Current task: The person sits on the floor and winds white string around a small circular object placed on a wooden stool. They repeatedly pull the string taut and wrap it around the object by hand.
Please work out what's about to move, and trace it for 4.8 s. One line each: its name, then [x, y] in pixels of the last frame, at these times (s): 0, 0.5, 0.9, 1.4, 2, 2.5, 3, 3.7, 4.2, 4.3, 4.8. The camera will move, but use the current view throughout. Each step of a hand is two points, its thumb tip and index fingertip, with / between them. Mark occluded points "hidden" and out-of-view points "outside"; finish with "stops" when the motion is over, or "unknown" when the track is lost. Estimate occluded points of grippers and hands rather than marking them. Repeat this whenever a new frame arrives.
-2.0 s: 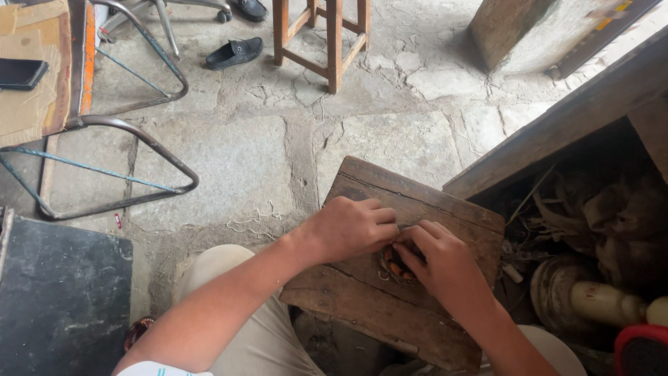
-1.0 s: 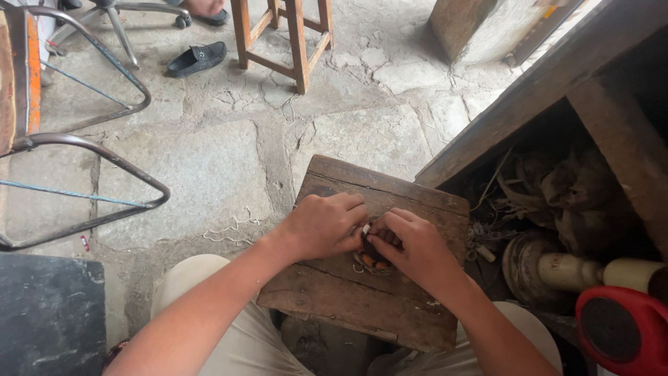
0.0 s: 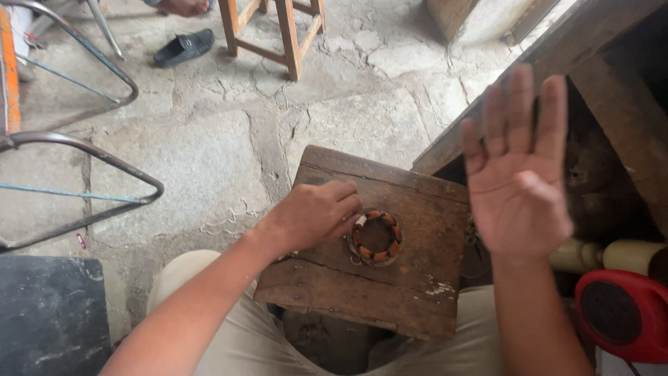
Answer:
white string: [360, 220] [360, 225] [359, 219] [341, 218] [319, 217] [363, 222] [342, 229] [347, 225] [361, 219] stops
left hand: [358, 222]/[352, 210] [357, 229]/[352, 220] [355, 222]/[352, 215] [364, 228]/[365, 212] [330, 160]/[330, 161] [363, 239]/[363, 213] [361, 200]/[359, 197] [353, 217]/[350, 209] [360, 229]/[356, 212] [355, 227]/[352, 217] [358, 213]/[343, 218]
right hand: [492, 170]/[537, 86] [368, 236]/[373, 222] [364, 228]/[369, 218] [362, 232]/[364, 213] [358, 233]/[361, 218] [374, 218]/[377, 210] [359, 230]/[363, 216] [368, 221]/[369, 214] [542, 53]/[593, 32] [494, 12]/outside [331, 263]/[327, 253]

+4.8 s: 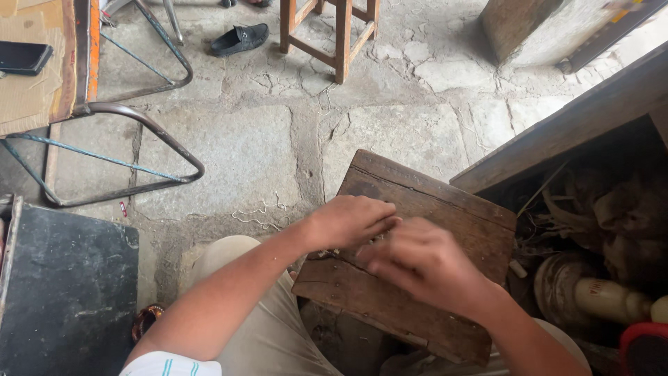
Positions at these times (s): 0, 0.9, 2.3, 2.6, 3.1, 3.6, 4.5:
white string: [397, 229] [395, 224] [402, 233] [399, 231] [450, 198] [410, 167] [408, 202]
left hand: [396, 224]/[378, 227] [395, 200]/[389, 220] [403, 221]/[404, 224] [397, 216]/[403, 215] [366, 154]/[363, 190] [247, 85]/[255, 111] [304, 121]/[289, 127]
right hand: [372, 269]/[368, 259] [393, 244]/[406, 228] outside [396, 253]/[413, 200] [651, 264]/[599, 242] [618, 262]/[571, 267] [496, 253]/[477, 275]

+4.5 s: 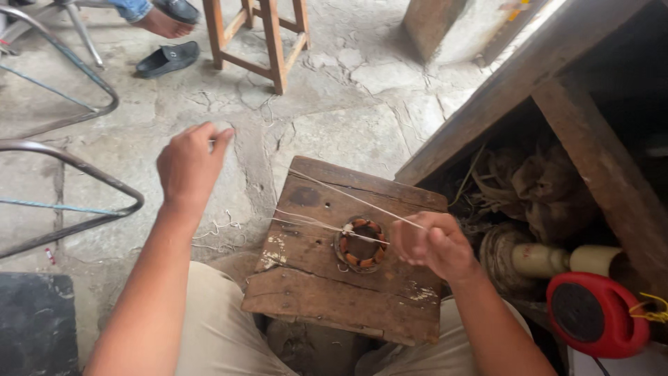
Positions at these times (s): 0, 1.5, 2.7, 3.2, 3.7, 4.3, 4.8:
white string: [350, 198] [338, 186] [326, 212] [318, 226] [319, 227] [343, 232] [340, 232]
left hand: [239, 136]/[225, 144] [242, 128]/[244, 132] [298, 167]/[291, 153] [216, 125]/[225, 137] [233, 157]/[201, 130] [337, 235]/[330, 224] [335, 235]/[328, 226]
right hand: [430, 231]/[420, 255] [406, 212]/[398, 232] [395, 219]/[385, 231] [415, 203]/[407, 223] [359, 242]/[361, 230] [355, 243]/[360, 233] [358, 236]/[359, 217]

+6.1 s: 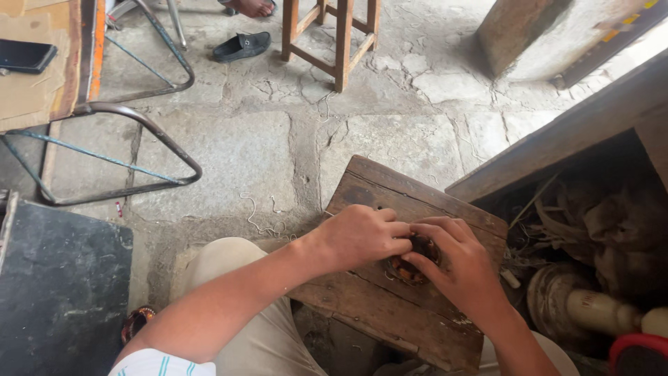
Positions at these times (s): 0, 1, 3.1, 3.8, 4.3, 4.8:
white string: hidden hidden [367, 213] [377, 192] [421, 220] [370, 211]
small ring with copper coils: [412, 259] [411, 258] [409, 240] stops
left hand: [390, 246]/[398, 245] [399, 248]/[395, 238] [314, 124]/[291, 92] [296, 113]/[304, 114] [402, 233]/[396, 215] unknown
right hand: [408, 258]/[415, 226] [455, 240]/[444, 202] [430, 232]/[418, 239] [450, 246]/[446, 269] [448, 232]/[429, 241] [451, 223]/[441, 243]

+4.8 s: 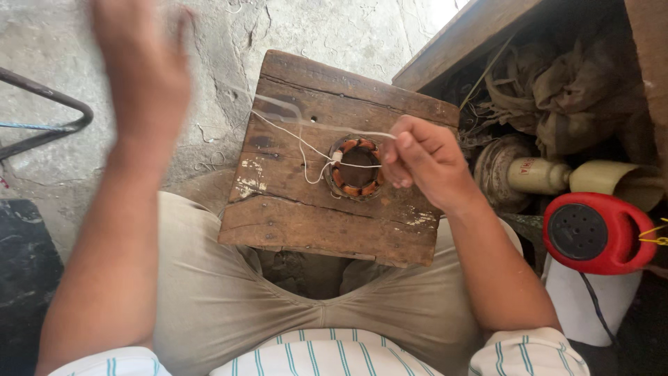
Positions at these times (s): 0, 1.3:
right hand: [404, 134]/[396, 158] [394, 141]/[380, 153]

